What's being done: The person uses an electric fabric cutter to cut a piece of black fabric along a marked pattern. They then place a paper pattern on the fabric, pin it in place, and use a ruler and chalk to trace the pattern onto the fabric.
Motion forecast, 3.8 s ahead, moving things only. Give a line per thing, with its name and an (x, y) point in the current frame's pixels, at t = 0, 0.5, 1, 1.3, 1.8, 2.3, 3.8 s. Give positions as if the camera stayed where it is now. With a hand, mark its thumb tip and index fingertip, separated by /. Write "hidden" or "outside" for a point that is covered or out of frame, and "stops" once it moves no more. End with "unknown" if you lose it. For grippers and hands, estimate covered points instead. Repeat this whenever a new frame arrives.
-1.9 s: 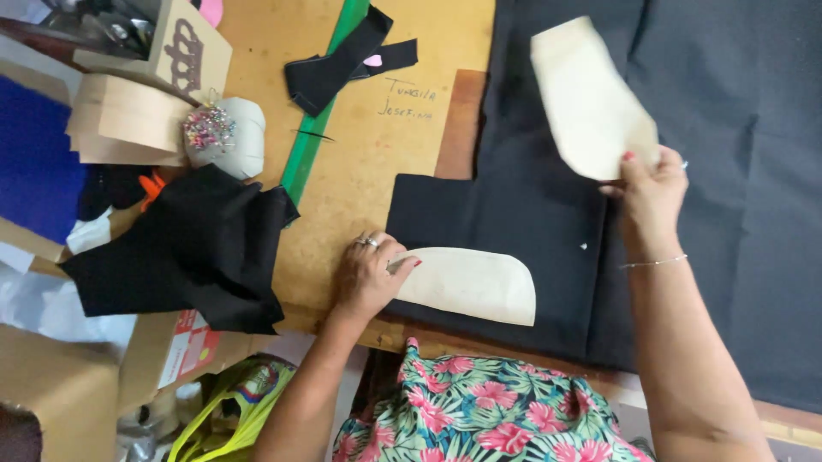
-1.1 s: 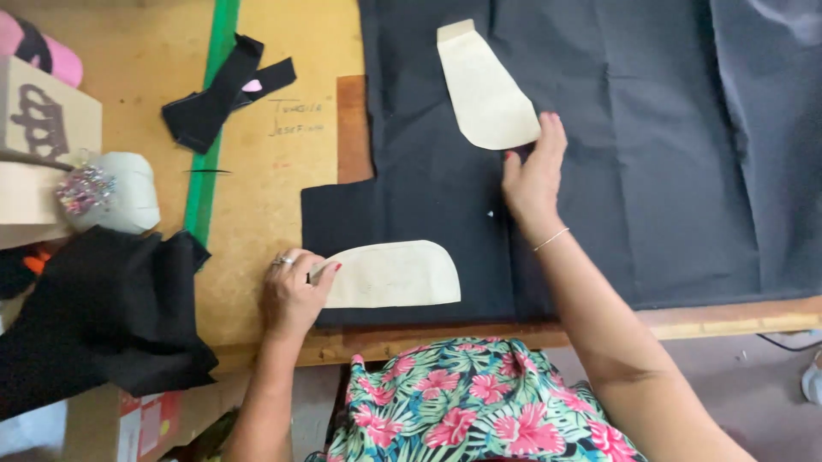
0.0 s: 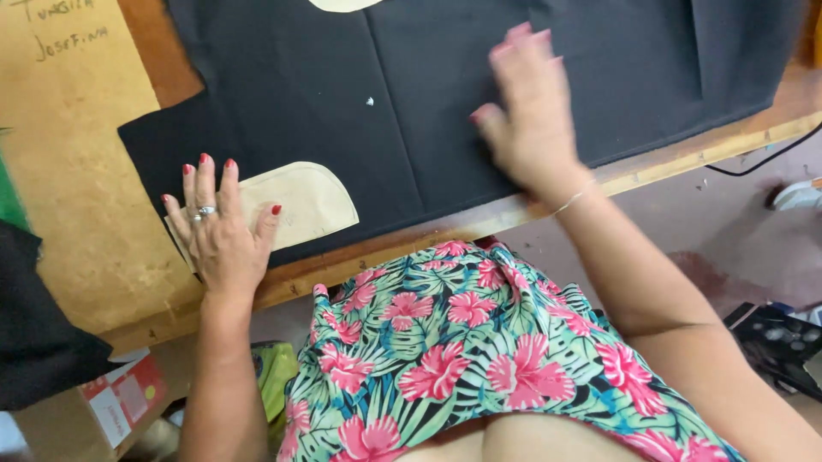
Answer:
cream paper pattern with rounded corner: (270, 212) (270, 212) (230, 202) (223, 203) (161, 173) (190, 209) (235, 205)
large black fabric sheet: (443, 103) (443, 103) (379, 92) (381, 96) (339, 105) (358, 127) (431, 104)
left hand: (277, 205)/(231, 165) (254, 220)/(211, 189) (332, 233)/(327, 220) (320, 221)/(315, 216) (166, 203)/(187, 201) (217, 235)/(226, 232) (284, 212)/(237, 170)
right hand: (482, 118)/(494, 51) (599, 68)/(612, 39) (478, 162)/(478, 157) (482, 157)/(480, 155) (529, 108)/(506, 107) (479, 164)/(465, 160) (644, 101)/(620, 94)

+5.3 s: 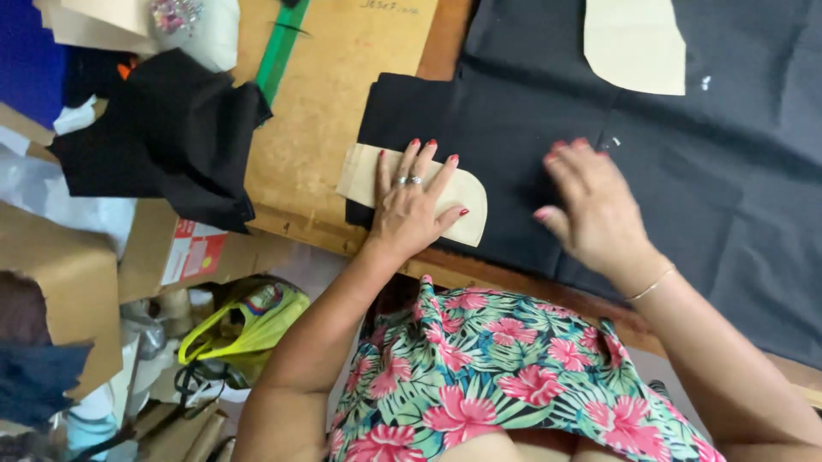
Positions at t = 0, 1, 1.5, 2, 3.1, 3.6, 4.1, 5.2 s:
cream paper pattern with rounded corner: (414, 195) (414, 195) (466, 208) (487, 216) (484, 216) (484, 216) (484, 216) (483, 198)
large black fabric sheet: (629, 148) (629, 148) (588, 201) (586, 219) stops
pink tailor's chalk: hidden hidden hidden hidden outside hidden hidden (575, 293)
left hand: (464, 212)/(456, 158) (343, 162)/(348, 162) (410, 235)/(403, 241) (377, 205)/(376, 209) (391, 54)/(393, 33) unknown
right hand: (534, 215)/(548, 158) (506, 206)/(545, 174) (512, 237)/(549, 209) (548, 235)/(561, 231) (531, 259)/(553, 230) (534, 295)/(546, 273) (546, 271)/(527, 262) (573, 297)/(572, 282)

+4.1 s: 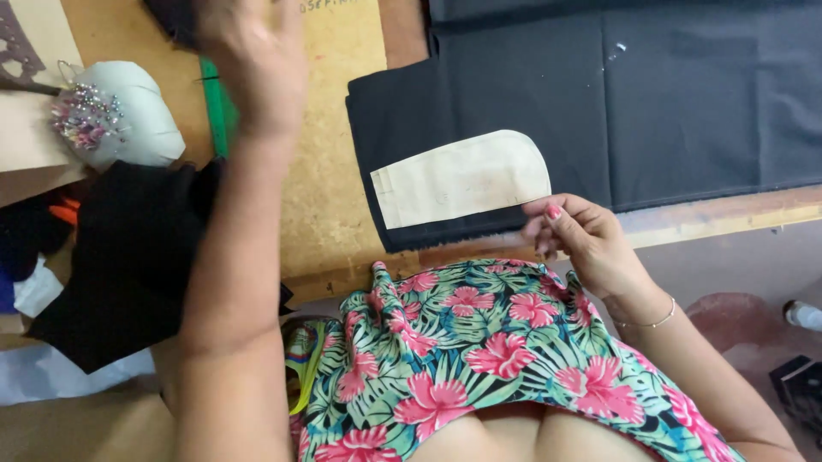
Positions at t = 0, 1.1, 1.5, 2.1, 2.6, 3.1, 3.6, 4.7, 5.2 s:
pink tailor's chalk: hidden (584, 215) (581, 205) hidden hidden hidden hidden hidden (527, 200)
right hand: (550, 210)/(526, 209) (584, 219)/(576, 205) (576, 208)/(575, 199) (428, 226)/(421, 218) (407, 216)/(390, 208) (405, 221)/(393, 214) (424, 220)/(410, 212) (487, 216)/(479, 207) (540, 210)/(533, 198)

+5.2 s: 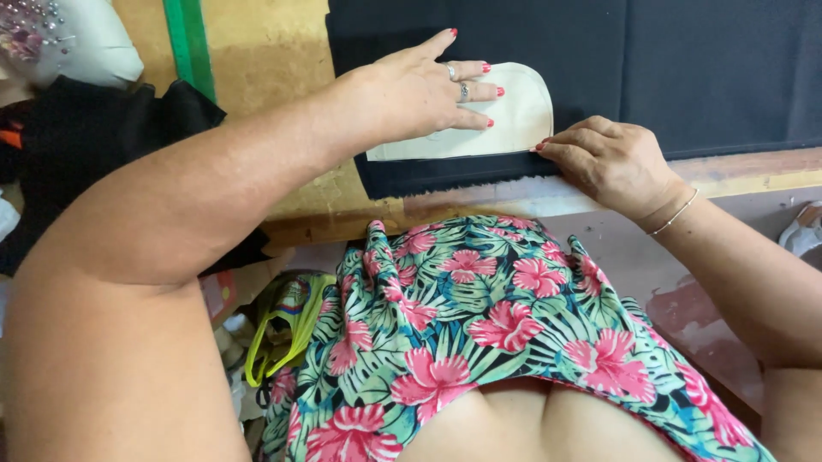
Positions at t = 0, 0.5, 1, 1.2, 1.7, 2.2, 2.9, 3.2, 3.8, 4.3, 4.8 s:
pink tailor's chalk: (534, 150) (578, 138) (518, 149) (518, 142) (578, 126) (563, 146) (371, 96) hidden hidden hidden hidden
left hand: (427, 118)/(488, 127) (454, 127)/(476, 123) (479, 137)/(484, 119) (482, 136)/(485, 118) (501, 131)/(498, 120) (513, 205)/(532, 135) (473, 226)/(451, 152) (460, 224)/(450, 163) (461, 231)/(461, 154) (464, 233)/(455, 159) (477, 223)/(481, 132)
right hand: (550, 160)/(542, 147) (589, 138)/(585, 134) (524, 165)/(528, 152) (521, 155)/(527, 147) (577, 135)/(580, 123) (562, 149)/(562, 142) (383, 95)/(373, 90) (345, 96)/(351, 99) (325, 124)/(330, 127) (321, 181)/(330, 170) (324, 106)/(323, 101)

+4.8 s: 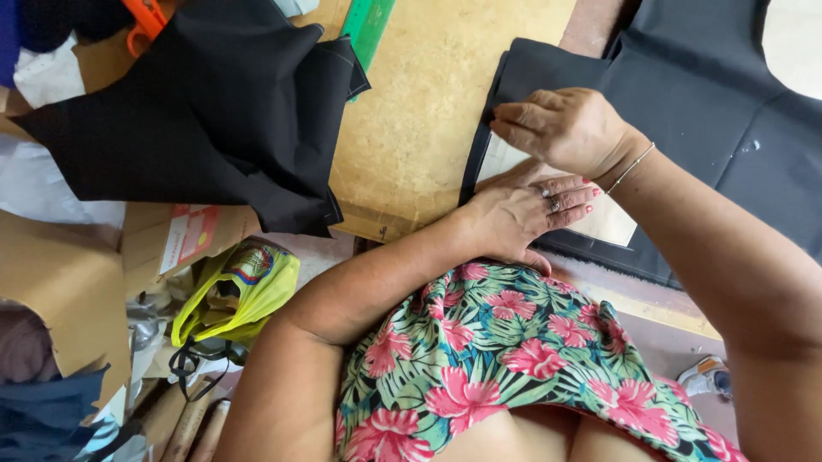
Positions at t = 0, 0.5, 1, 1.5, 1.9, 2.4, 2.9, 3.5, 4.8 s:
pink tailor's chalk: hidden (692, 163) (629, 241) (684, 237) (614, 239) (589, 234) (646, 243) (627, 238) (676, 144)
left hand: (552, 279)/(590, 207) (553, 272)/(599, 206) (561, 262)/(591, 202) (596, 220)/(598, 210) (605, 220)/(604, 213) (612, 232)/(609, 220) (611, 241)/(611, 227) (587, 281)/(632, 240) (594, 282)/(630, 241)
right hand: (505, 136)/(499, 129) (695, 163)/(697, 164) (631, 246)/(633, 239) (678, 233)/(678, 228) (611, 248)/(618, 238) (589, 244)/(595, 239) (645, 249)/(648, 244) (631, 243)/(634, 238) (684, 153)/(683, 152)

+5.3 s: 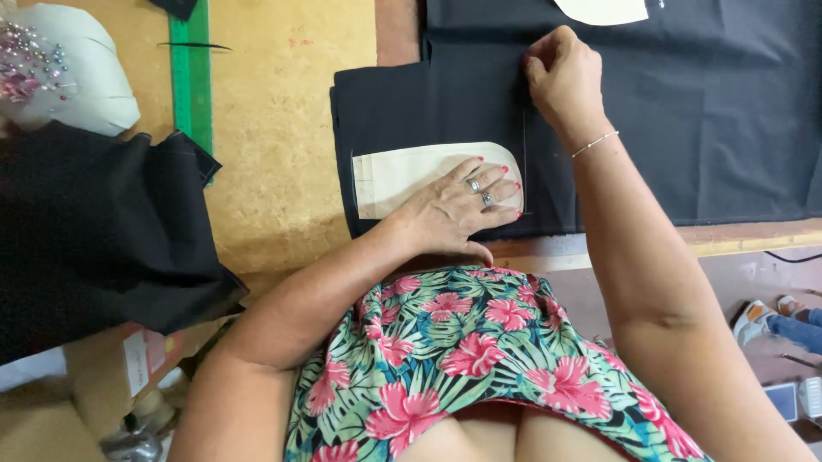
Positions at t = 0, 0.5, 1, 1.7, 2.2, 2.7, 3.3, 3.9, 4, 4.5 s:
pink tailor's chalk: (527, 56) (578, 182) (565, 193) (571, 201) (557, 230) (524, 246) (709, 316) hidden hidden hidden
green plastic ruler: (191, 77) (191, 77) (191, 77) (181, 28) (169, 55) outside (489, 115) (551, 185) (546, 155) (527, 128)
left hand: (496, 262)/(516, 213) (495, 260)/(505, 206) (477, 259)/(490, 212) (217, 116)/(188, 109) (149, 51)/(163, 58) outside (349, 235)/(354, 206) (440, 254)/(450, 241) (433, 248)/(439, 233) (417, 203)/(415, 174)
right hand: (535, 59)/(535, 56) (579, 177)/(581, 179) (576, 195)/(552, 192) (577, 203)/(557, 194) (561, 230)/(541, 222) (533, 245)/(505, 239) (651, 296)/(647, 298) (548, 215)/(553, 164) (545, 186)/(552, 137) (521, 158)/(525, 106)

